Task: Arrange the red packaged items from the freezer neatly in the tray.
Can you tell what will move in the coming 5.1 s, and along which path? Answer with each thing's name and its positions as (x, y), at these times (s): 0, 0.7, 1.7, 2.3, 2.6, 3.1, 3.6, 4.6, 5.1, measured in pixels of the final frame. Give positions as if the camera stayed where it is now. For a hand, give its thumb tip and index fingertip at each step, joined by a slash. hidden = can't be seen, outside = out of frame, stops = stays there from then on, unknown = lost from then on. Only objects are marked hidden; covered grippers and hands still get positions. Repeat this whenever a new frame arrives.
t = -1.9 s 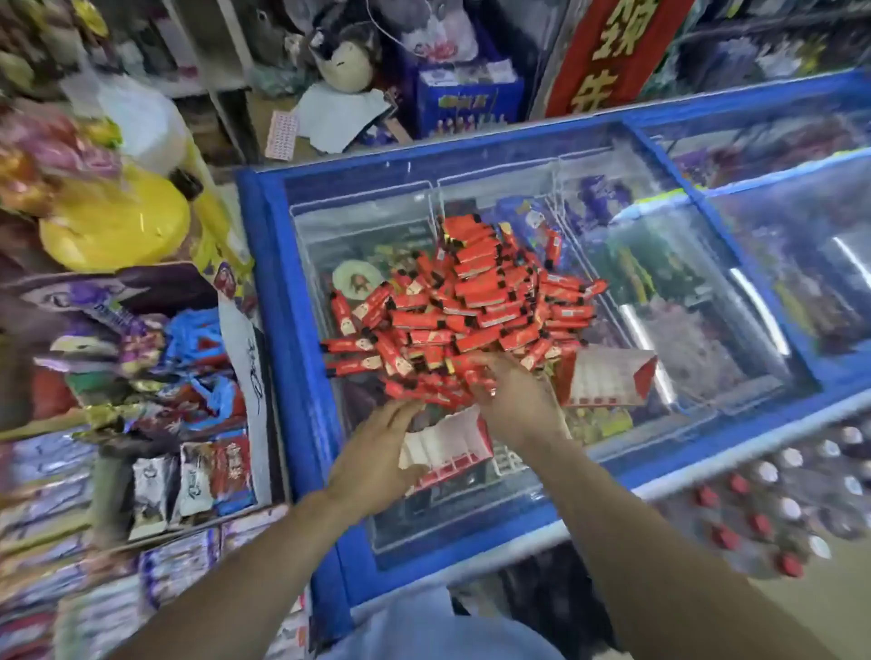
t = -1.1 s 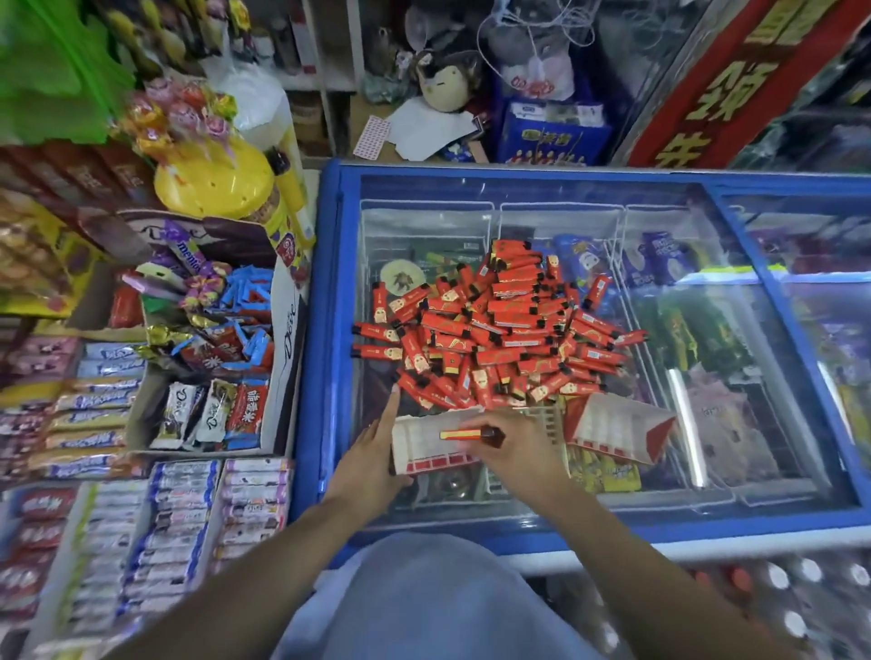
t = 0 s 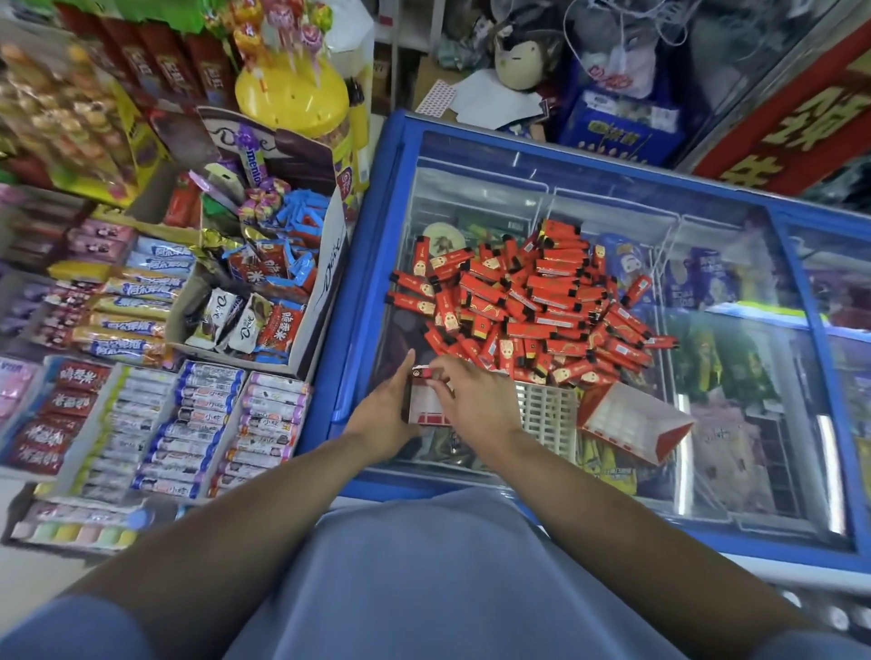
red and white display tray: (438, 399) (438, 400) (456, 390) (462, 391) (449, 393) (432, 395) (431, 396) (458, 391) (458, 393)
red lighter: (426, 373) (424, 374) (437, 355) (429, 365) (424, 370) (422, 368) (421, 368) hidden hidden
red lighter: hidden hidden (548, 358) (539, 356) (482, 390) (444, 372) (442, 371) hidden hidden
red lighter: hidden hidden hidden hidden hidden hidden hidden (506, 355) (532, 373)
left hand: (432, 429)/(407, 348) (429, 431)/(408, 350) (419, 418)/(411, 328) (428, 416)/(426, 354) (421, 423)/(416, 342) (411, 422)/(417, 349) (409, 422)/(418, 352) (416, 417)/(437, 349) (412, 420)/(432, 358)
right hand: (430, 378)/(435, 367) (429, 382)/(438, 370) (555, 361)/(545, 345) (532, 355)/(538, 335) (459, 396)/(467, 380) (440, 374)/(442, 362) (441, 374)/(449, 362) (505, 357)/(516, 354) (537, 377)/(536, 371)

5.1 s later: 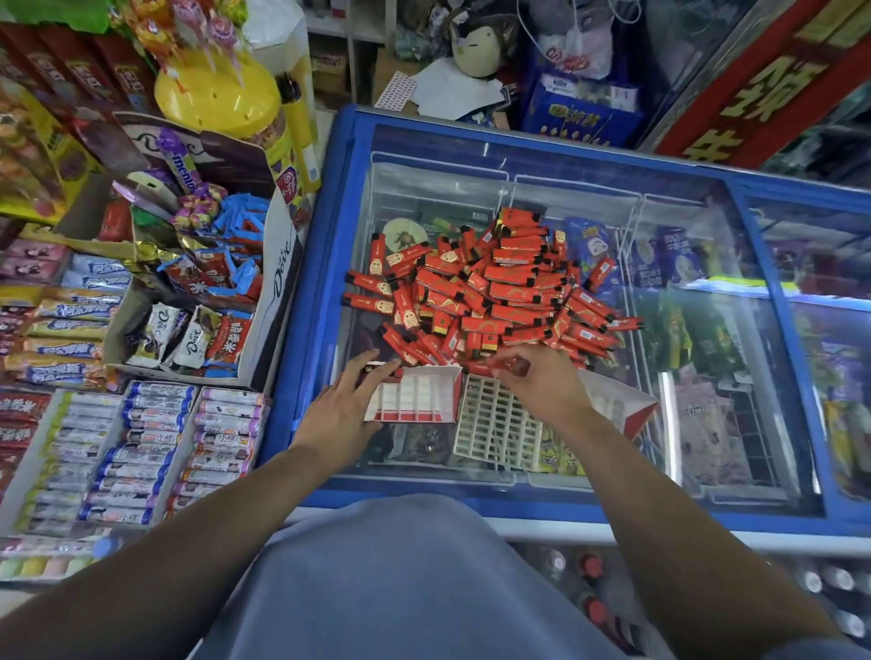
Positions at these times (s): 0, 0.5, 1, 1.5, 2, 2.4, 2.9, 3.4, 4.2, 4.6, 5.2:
red and white display tray: (412, 393) (416, 394) (406, 389) (406, 389) (406, 389) (406, 389) (406, 389) (381, 384) stops
red and white display tray: (616, 404) (616, 404) (616, 404) (616, 404) (616, 404) (616, 404) (616, 404) (616, 404) (616, 404) (616, 404) (584, 407)
white plastic grid tray: (498, 423) (498, 423) (503, 424) (498, 424) (489, 421) (486, 422) (484, 424) (467, 420) (467, 409) stops
red lighter: hidden hidden (368, 365) (368, 365) (368, 365) (368, 365) (368, 365) (341, 362) stops
red lighter: hidden hidden (386, 368) (386, 368) (386, 368) (386, 368) (386, 368) (361, 363) stops
red lighter: (493, 366) (480, 410) (488, 370) (474, 369) (461, 374) (458, 376) (456, 378) (438, 367) stops
red lighter: hidden hidden hidden hidden (483, 369) (477, 365) (474, 379) (455, 370) stops
red lighter: hidden hidden hidden hidden hidden hidden hidden (484, 326) (482, 327) (601, 361) (583, 386)
left hand: (376, 424)/(390, 359) (387, 433)/(395, 359) (455, 468)/(496, 444) (447, 469)/(484, 438) (436, 470)/(475, 437) (436, 472)/(473, 439) (431, 475)/(472, 437) (428, 461)/(457, 421) (424, 467)/(454, 424) (430, 457)/(465, 415) (430, 462)/(464, 418)
right hand: (498, 370)/(497, 363) (478, 411)/(481, 391) (494, 372)/(500, 364) (479, 375)/(484, 367) (500, 376)/(481, 353) (497, 371)/(482, 350) (473, 385)/(472, 371) (459, 379)/(452, 364) (486, 339)/(492, 321) (588, 364)/(590, 355) (577, 391)/(582, 375)

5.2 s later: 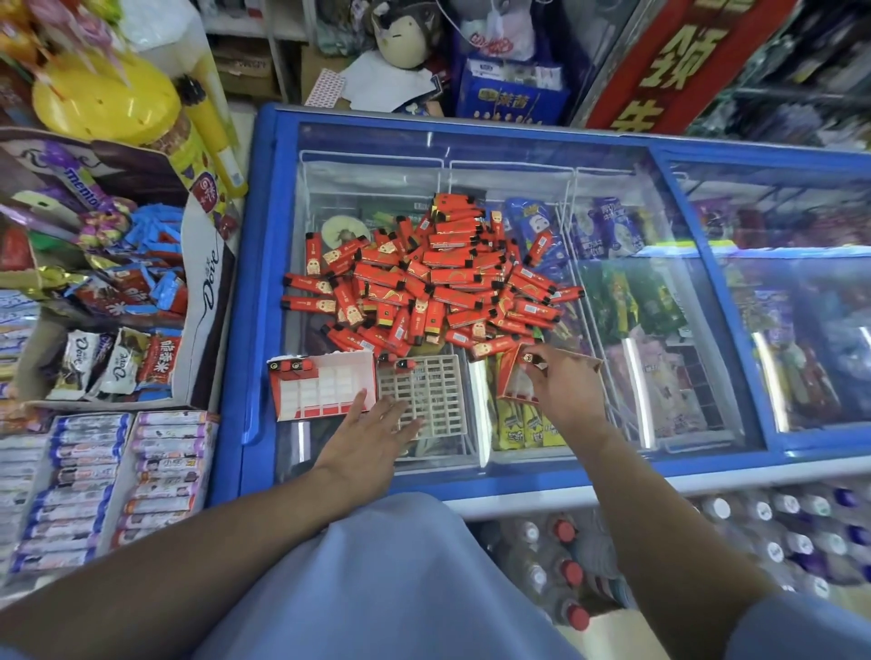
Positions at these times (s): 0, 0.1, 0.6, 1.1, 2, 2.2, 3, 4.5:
red and white display tray: (531, 378) (530, 376) (511, 392) (505, 397) stops
red lighter: (531, 358) (530, 353) (500, 365) (481, 377) stops
red lighter: hidden hidden hidden (509, 326) (415, 349) (418, 343) (416, 350) (420, 352)
left hand: (390, 454)/(419, 406) (389, 456)/(419, 407) (384, 457)/(419, 407) (391, 459)/(416, 410) (380, 453)/(387, 394) (377, 454)/(388, 396) stops
right hand: (525, 364)/(528, 348) (527, 361)/(537, 341) (521, 367)/(512, 366) (503, 345)/(496, 328) (418, 355)/(402, 342) (416, 349)/(409, 340) (426, 353)/(406, 341) (431, 361)/(426, 347)

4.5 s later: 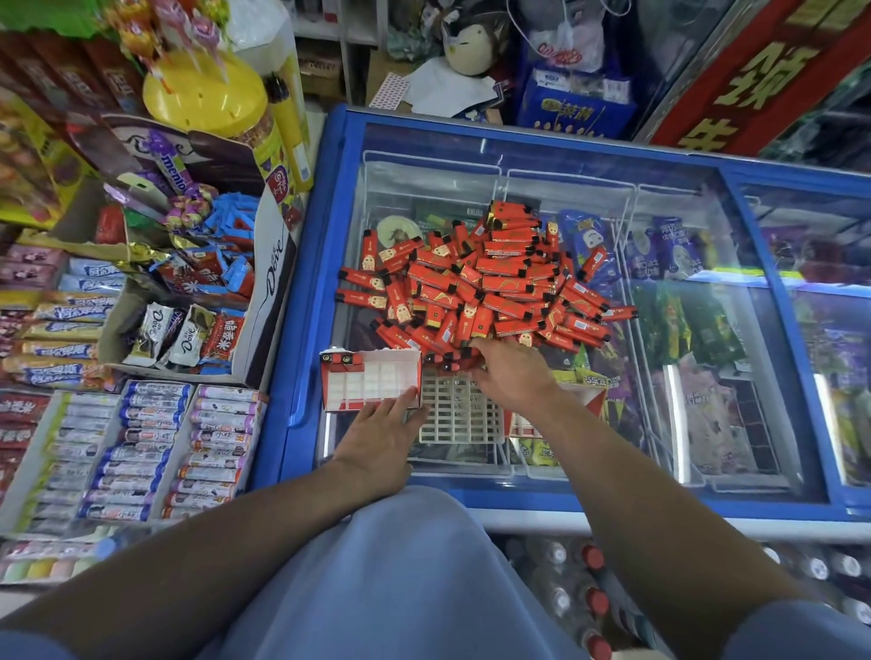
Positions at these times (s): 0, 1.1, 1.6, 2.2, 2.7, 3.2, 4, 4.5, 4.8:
red and white display tray: (547, 414) (547, 414) (547, 414) (544, 414) (542, 415) (536, 407) (546, 392) stops
red lighter: hidden (535, 314) (591, 380) (554, 395) (549, 389) (544, 378) stops
red lighter: hidden hidden hidden hidden hidden hidden (510, 269) (577, 391) (566, 383)
left hand: (411, 458)/(428, 399) (410, 458)/(430, 394) (415, 453)/(426, 382) (410, 462)/(427, 399) (406, 459)/(428, 399) (407, 455)/(428, 398) (402, 451)/(412, 389) (421, 450)/(413, 379) (427, 459)/(413, 374)
right hand: (476, 367)/(472, 353) (529, 340)/(519, 318) (575, 384)/(574, 372) (541, 397)/(545, 383) (546, 401)/(551, 372) (549, 386)/(539, 362) (512, 284)/(519, 264) (576, 392)/(560, 383) (558, 393)/(561, 376)

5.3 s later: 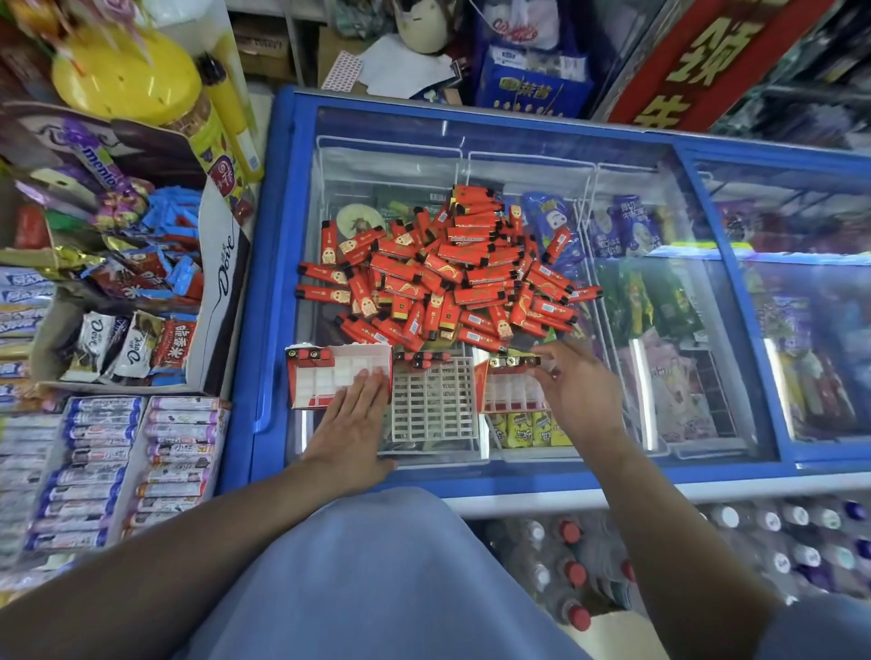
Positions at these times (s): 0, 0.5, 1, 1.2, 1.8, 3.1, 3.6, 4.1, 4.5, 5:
red lighter: (450, 314) (438, 307) (431, 307) (432, 312) (436, 356) (414, 364) stops
red lighter: hidden hidden hidden hidden hidden (452, 317) (452, 317) (452, 315) (453, 329) (399, 342)
left hand: (402, 453)/(383, 369) (407, 460)/(387, 369) (408, 464)/(387, 371) (409, 467)/(387, 371) (408, 471)/(386, 375) (408, 470)/(387, 374) (410, 471)/(386, 375) (412, 470)/(387, 374) (409, 471)/(387, 374) (406, 450)/(381, 368)
right hand: (532, 371)/(534, 355) (431, 320)/(442, 324) (426, 328)/(452, 323) (419, 329)/(454, 327) (421, 373)/(436, 362) (407, 372)/(406, 357) (463, 313)/(464, 312) (442, 332)/(464, 331) (462, 345)/(465, 331) (396, 358)/(383, 304)

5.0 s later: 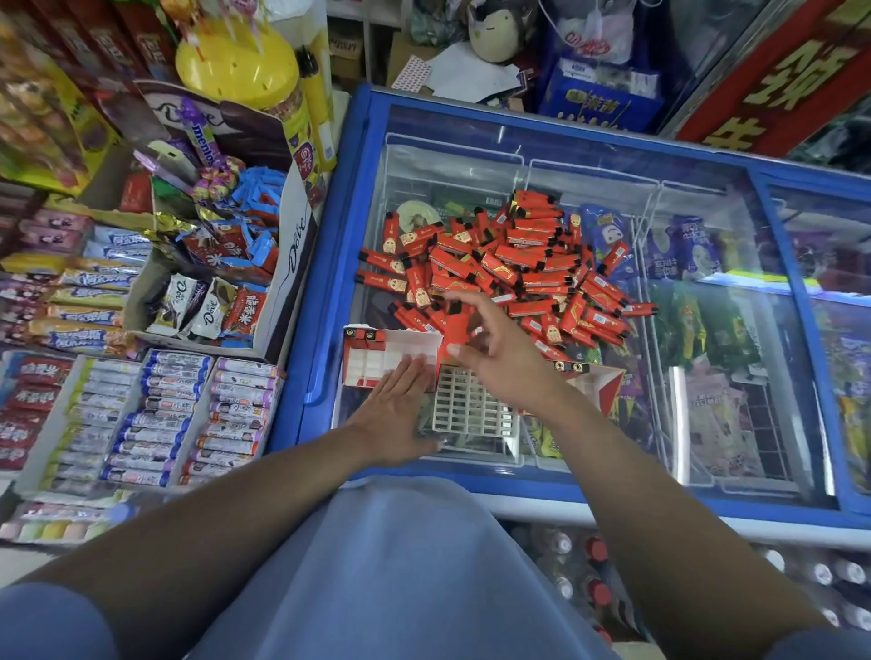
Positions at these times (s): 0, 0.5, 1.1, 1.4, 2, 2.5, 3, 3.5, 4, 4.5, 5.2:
red lighter: (456, 331) (395, 337) stops
red lighter: hidden hidden (505, 326) (502, 319) (457, 319) (479, 339) (596, 384) (612, 380) (595, 372) hidden hidden
red lighter: hidden hidden hidden hidden hidden hidden (506, 335) (506, 335) (506, 335) (497, 322) (530, 332)
left hand: (445, 439)/(429, 357) (417, 452)/(396, 364) (418, 455)/(396, 366) (418, 456)/(397, 365) (421, 425)/(386, 345) (421, 417)/(410, 358) (456, 420)/(466, 381) (448, 445)/(468, 414) (446, 449)/(464, 414) (443, 449)/(465, 411) (446, 440)/(461, 416)
right hand: (451, 346)/(445, 293) (399, 344)/(396, 328) (399, 332)/(392, 325) (512, 312)/(494, 296) (444, 323)/(446, 313) (494, 328)/(491, 324) (600, 382)/(591, 379) (609, 386)/(597, 371) (595, 372)/(602, 374) (487, 323)/(491, 314) (515, 334)/(521, 330)

